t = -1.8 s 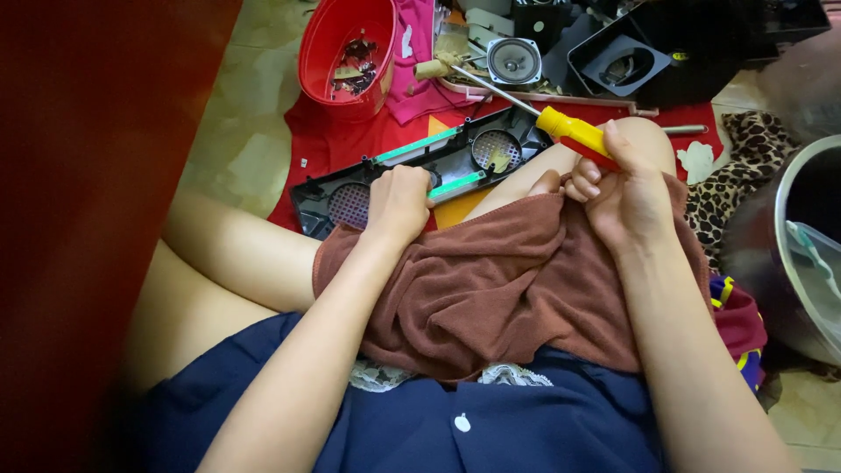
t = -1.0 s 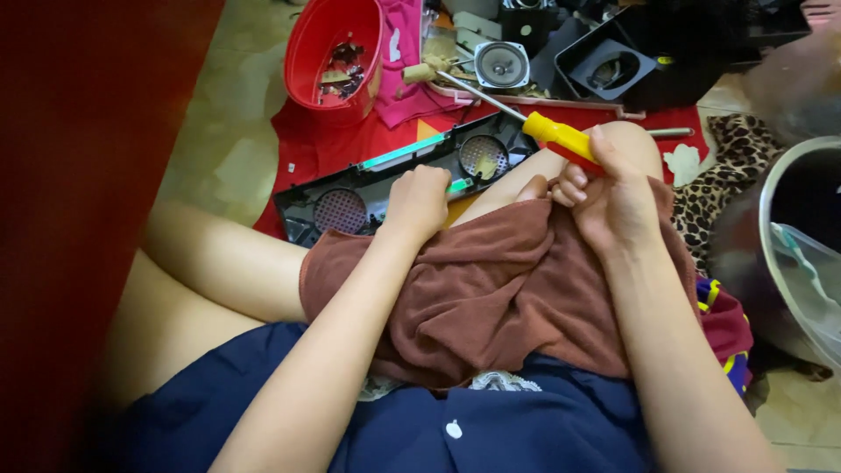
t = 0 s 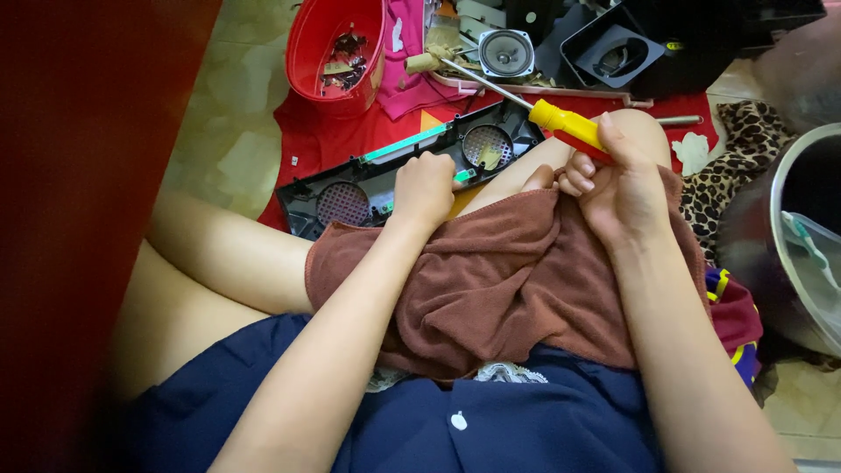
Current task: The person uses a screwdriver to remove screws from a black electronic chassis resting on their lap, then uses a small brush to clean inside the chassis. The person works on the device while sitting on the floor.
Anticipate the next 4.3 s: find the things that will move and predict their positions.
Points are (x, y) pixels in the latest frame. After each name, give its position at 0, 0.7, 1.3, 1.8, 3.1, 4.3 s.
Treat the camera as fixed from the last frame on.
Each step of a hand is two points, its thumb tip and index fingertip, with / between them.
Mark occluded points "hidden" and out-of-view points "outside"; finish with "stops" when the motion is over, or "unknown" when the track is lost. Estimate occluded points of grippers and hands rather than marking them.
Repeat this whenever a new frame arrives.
yellow and red screwdriver: (543, 113) (540, 115) (542, 122) (516, 122) (463, 78) (463, 79)
black plastic chassis with green strips: (411, 172) (409, 173) (415, 184) (412, 194) (406, 192) (404, 194)
left hand: (455, 185)/(446, 178) (451, 188)/(442, 179) (456, 141)/(443, 126) (458, 146)/(454, 136) stops
right hand: (614, 109)/(579, 122) (611, 108)/(583, 128) (575, 106)/(590, 116) (543, 107)/(555, 112) (464, 57)/(471, 18) (468, 56)/(484, 15)

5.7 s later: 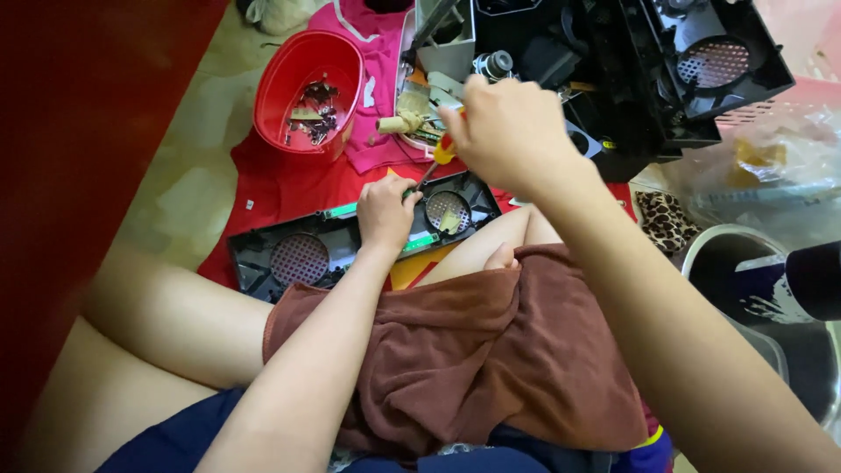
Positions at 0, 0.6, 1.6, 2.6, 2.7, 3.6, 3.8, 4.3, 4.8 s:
right hand: (445, 106)/(489, 114) (445, 103)/(491, 102) (441, 128)/(454, 101) (461, 141)/(461, 102) (448, 126)/(470, 105) (444, 127)/(481, 98) (448, 138)/(461, 102) (458, 142)/(455, 95) (440, 115)/(473, 108)

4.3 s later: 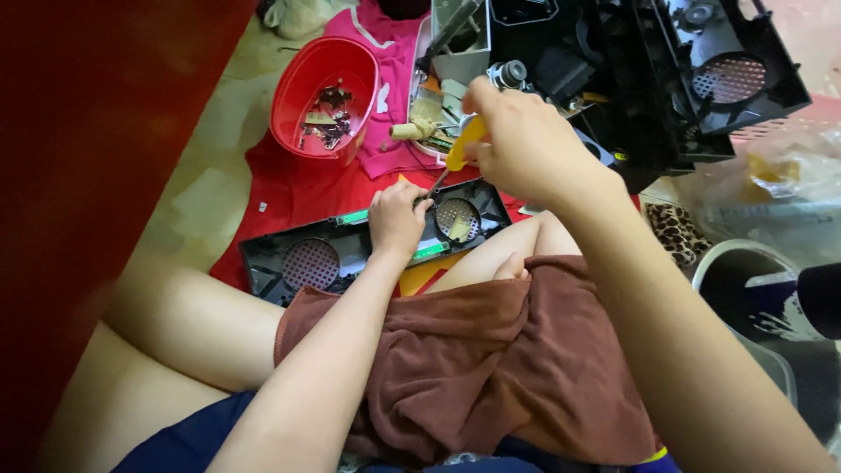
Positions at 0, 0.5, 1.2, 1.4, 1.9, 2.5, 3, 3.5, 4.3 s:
yellow and red screwdriver: (457, 158) (452, 161) (445, 158) (441, 161) (539, 223) (575, 212) stops
left hand: (425, 203)/(423, 196) (429, 203)/(425, 197) (423, 202)/(422, 193) (424, 203)/(423, 194) (431, 204)/(428, 191) (430, 199)/(430, 195) (428, 198)/(427, 197) (450, 218)/(423, 185) (452, 249)/(425, 184)
right hand: (476, 155)/(474, 109) (458, 127)/(491, 120) (450, 134)/(478, 116) (447, 124)/(478, 111) (598, 225)/(607, 238) (632, 225)/(630, 248) (633, 224)/(629, 246) (630, 221)/(627, 246) (626, 220)/(624, 244)

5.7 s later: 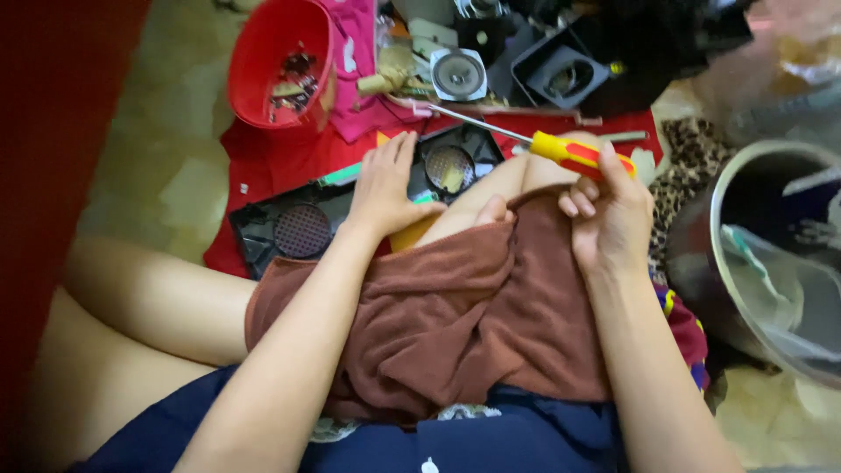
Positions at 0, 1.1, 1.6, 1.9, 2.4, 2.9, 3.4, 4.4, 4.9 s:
yellow and red screwdriver: (543, 145) (332, 162) (315, 154) (288, 139) (304, 119) (293, 129) (273, 125) (308, 129) (293, 134)
left hand: (441, 214)/(412, 132) (326, 190)/(322, 177) (323, 187)/(324, 179) (319, 183)/(316, 178) (319, 186)/(316, 182) (327, 192)/(318, 182) (370, 241)/(306, 188) stops
right hand: (610, 140)/(606, 164) (337, 140)/(360, 137) (305, 133)/(340, 124) (277, 112)/(281, 74) (295, 93)/(316, 54) (280, 111)/(294, 61) (276, 112)/(260, 82) (304, 118)/(307, 80) (304, 114)/(297, 78)

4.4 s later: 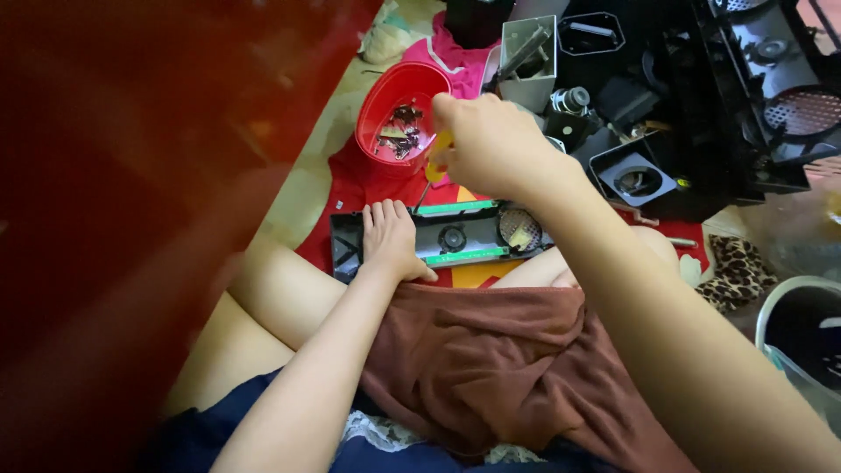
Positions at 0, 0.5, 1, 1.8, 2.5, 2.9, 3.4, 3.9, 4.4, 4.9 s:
right hand: (438, 160)/(446, 131) (444, 157)/(449, 129) (432, 161)/(450, 123) (430, 170)/(449, 146) (442, 155)/(429, 134) (421, 132)/(457, 126) (446, 137)/(467, 125) (443, 150)/(437, 128) (428, 151)/(460, 122) (436, 156)/(457, 132)

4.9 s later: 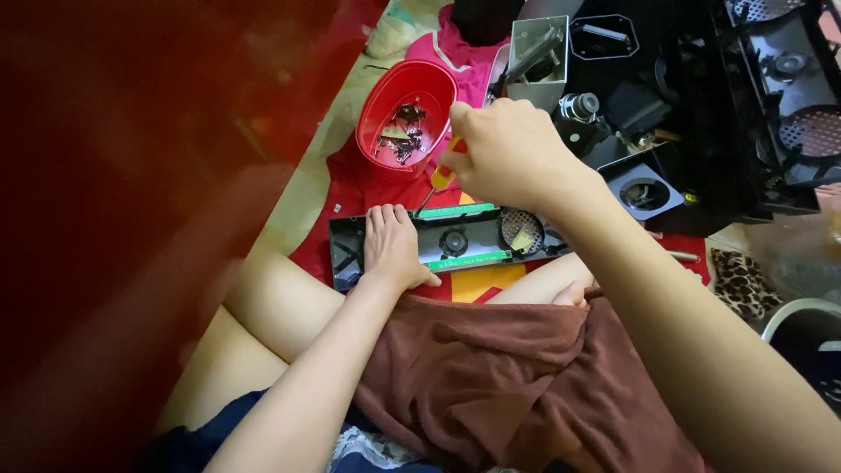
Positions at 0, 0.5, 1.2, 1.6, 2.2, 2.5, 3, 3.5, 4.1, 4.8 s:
yellow and red screwdriver: (443, 175) (483, 173) (561, 222) (547, 221) (472, 199) (470, 191) (461, 186) (450, 180) (415, 182) (418, 166)
left hand: (434, 281)/(398, 208) (437, 278)/(403, 201) (440, 275)/(417, 204) (464, 230)/(415, 182) (413, 217)/(412, 211) (416, 216)/(413, 210) (417, 217)/(416, 210) (420, 220)/(417, 212) (439, 223)/(395, 211) (437, 238)/(404, 211)
right hand: (447, 161)/(469, 137) (504, 140)/(537, 158) (616, 226)/(611, 249) (602, 223)/(598, 233) (490, 190)/(506, 184) (485, 179)/(504, 170) (472, 169)/(489, 159) (461, 181)/(453, 145) (415, 184)/(412, 163) (419, 147)/(429, 127)

